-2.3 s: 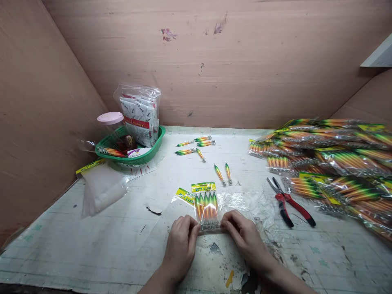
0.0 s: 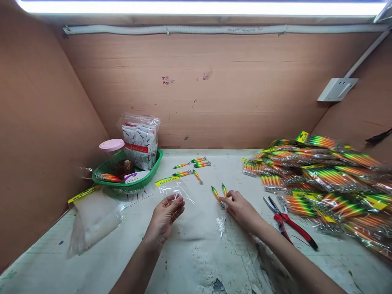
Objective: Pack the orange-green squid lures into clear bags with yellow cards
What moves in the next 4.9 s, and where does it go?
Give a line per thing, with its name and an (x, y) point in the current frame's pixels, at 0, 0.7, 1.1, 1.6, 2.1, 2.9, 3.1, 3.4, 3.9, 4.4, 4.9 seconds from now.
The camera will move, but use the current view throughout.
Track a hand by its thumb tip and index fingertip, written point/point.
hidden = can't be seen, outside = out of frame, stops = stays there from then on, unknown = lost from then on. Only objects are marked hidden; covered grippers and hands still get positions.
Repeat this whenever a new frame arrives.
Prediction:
clear lure bag with yellow card: (175, 194) (171, 206) (173, 207) (182, 208) (186, 203) (185, 205) (187, 208) (187, 207) (175, 210) (177, 212) (181, 211)
pair of orange-green squid lures: (220, 194) (219, 196) (207, 230) (192, 221) (183, 204) (182, 206) (182, 208) (182, 207) (170, 209) (171, 209) (176, 211)
orange-green squid lure: (197, 176) (197, 176) (197, 176) (197, 176) (197, 176) (197, 176) (197, 176) (197, 176) (197, 176) (203, 192) (182, 200)
left hand: (182, 200)/(178, 198) (176, 202)/(172, 200) (177, 202)/(173, 201) (186, 205)/(183, 204) (186, 204)/(190, 201) (181, 203)/(190, 200) (178, 201)/(189, 199) (183, 205)/(191, 200) (168, 198)/(172, 194) (166, 198)/(171, 194) (173, 198)/(179, 195)
right hand: (225, 206)/(219, 202) (223, 208)/(218, 207) (219, 250)/(214, 255) (205, 243)/(200, 249) (197, 223)/(187, 214) (198, 215)/(192, 217) (195, 217)/(190, 219) (200, 207)/(201, 203) (201, 185)/(198, 182) (212, 204)/(204, 202) (191, 215)/(182, 215)

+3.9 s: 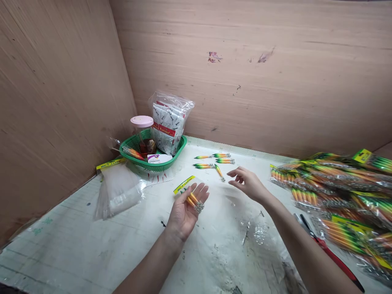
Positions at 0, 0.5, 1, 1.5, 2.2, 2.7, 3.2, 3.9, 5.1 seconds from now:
clear lure bag with yellow card: (194, 202) (195, 203) (201, 204) (198, 204) (205, 211) (207, 212) (204, 210) (201, 209) (205, 211)
pair of orange-green squid lures: (192, 200) (192, 200) (198, 204) (195, 202) (199, 207) (202, 208) (200, 208) (197, 207) (200, 209)
orange-green squid lure: (219, 172) (234, 193) (210, 196) (201, 200) (206, 205) (209, 206) (207, 205) (205, 204) (209, 207)
orange-green squid lure: (204, 165) (204, 165) (204, 165) (204, 165) (222, 197) (226, 201) (256, 227) (253, 224) (237, 239)
orange-green squid lure: (203, 167) (203, 167) (203, 167) (203, 167) hidden hidden (246, 237) (243, 229) (232, 245)
left hand: (193, 189)/(198, 186) (191, 188)/(196, 185) (199, 191)/(206, 189) (194, 189)/(197, 188) (204, 196)/(206, 194) (210, 200)/(206, 191) (207, 199)/(206, 192) (204, 199)/(203, 194) (207, 200)/(208, 194)
right hand: (228, 183)/(225, 180) (251, 211)/(241, 206) (228, 217)/(213, 214) (213, 167)/(212, 167) (227, 217)/(223, 215) (229, 220)/(221, 218) (277, 266)/(267, 261) (267, 254)/(261, 258) (258, 282)/(248, 281)

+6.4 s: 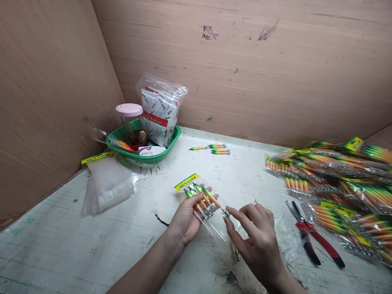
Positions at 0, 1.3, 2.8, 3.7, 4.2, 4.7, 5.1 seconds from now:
clear lure bag with yellow card: (200, 203) (200, 202) (208, 207) (211, 212) (210, 215) stops
pair of orange-green squid lures: (195, 203) (195, 204) (201, 209) hidden hidden hidden hidden
orange-green squid lure: (203, 198) (202, 199) (210, 206) hidden hidden hidden hidden
orange-green squid lure: (233, 247) hidden (221, 207) (222, 215) hidden hidden hidden
left hand: (204, 194)/(203, 185) (205, 191)/(205, 188) (217, 202)/(218, 200) (223, 212)/(217, 205) (211, 249)/(223, 217) (211, 238)/(220, 219) (213, 238)/(221, 221)

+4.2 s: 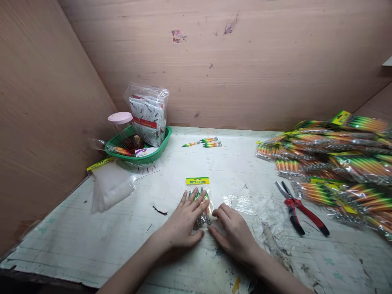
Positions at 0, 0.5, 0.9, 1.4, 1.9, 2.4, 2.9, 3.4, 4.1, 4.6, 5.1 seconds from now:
clear lure bag with yellow card: (200, 202) (200, 203) (199, 202) (200, 202) (200, 202) (199, 201) (201, 202) (200, 202) (202, 210) (202, 212) (203, 214)
left hand: (202, 230)/(211, 202) (202, 221)/(210, 204) (203, 221)/(211, 206) (201, 220)/(210, 201) (200, 220)/(210, 202) (200, 220)/(211, 202) (198, 221)/(207, 200) (202, 216)/(209, 199) (200, 231)/(190, 218) (200, 239)/(188, 221) (184, 239)/(187, 221)
right hand: (213, 225)/(212, 221) (214, 222)/(212, 219) (213, 221)/(211, 217) (213, 214)/(211, 219) (211, 217)/(207, 212) (211, 216)/(207, 213) (213, 217)/(212, 219) (213, 212)/(212, 219) (204, 244)/(200, 249) (201, 250)/(204, 258) (284, 224)/(274, 213)

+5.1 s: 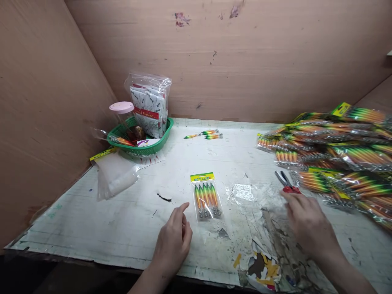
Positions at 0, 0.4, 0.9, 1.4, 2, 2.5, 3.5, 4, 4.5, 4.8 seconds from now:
clear lure bag with yellow card: (206, 199) (207, 202) (206, 199) (205, 199) (207, 200) (211, 214) (310, 174) (367, 151) (369, 148) hidden
left hand: (188, 221)/(191, 206) (199, 228)/(206, 235) (211, 224)/(223, 203) (214, 222)/(225, 201) (197, 232)/(207, 236) (200, 232)/(203, 241) unknown
right hand: (283, 206)/(274, 197) (230, 230)/(220, 231) (225, 221)/(221, 221) (222, 218)/(221, 222) (232, 234)/(221, 234) (231, 229)/(228, 236) unknown

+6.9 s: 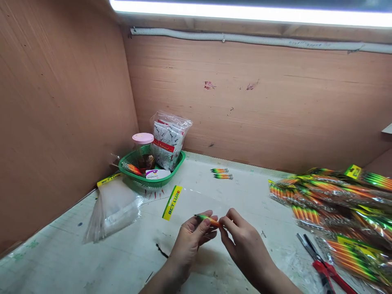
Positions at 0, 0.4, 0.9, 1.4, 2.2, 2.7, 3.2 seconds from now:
clear lure bag with yellow card: (192, 210) (194, 216) (193, 219) (193, 219) (194, 223) stops
orange-green squid lure: (209, 220) (201, 217) (194, 220) stops
pair of orange-green squid lures: (223, 176) (223, 176) (223, 176) (223, 176) (228, 197) (232, 203) (223, 251)
left hand: (210, 217)/(211, 212) (199, 208)/(211, 211) (198, 210)/(211, 210) (194, 209)/(199, 207) (195, 209)/(200, 209) stops
right hand: (223, 225)/(220, 230) (221, 230)/(207, 218) (221, 237)/(210, 229) (226, 183)/(225, 184) (240, 210)/(230, 209) (246, 215)/(238, 219) (239, 275)/(237, 286)

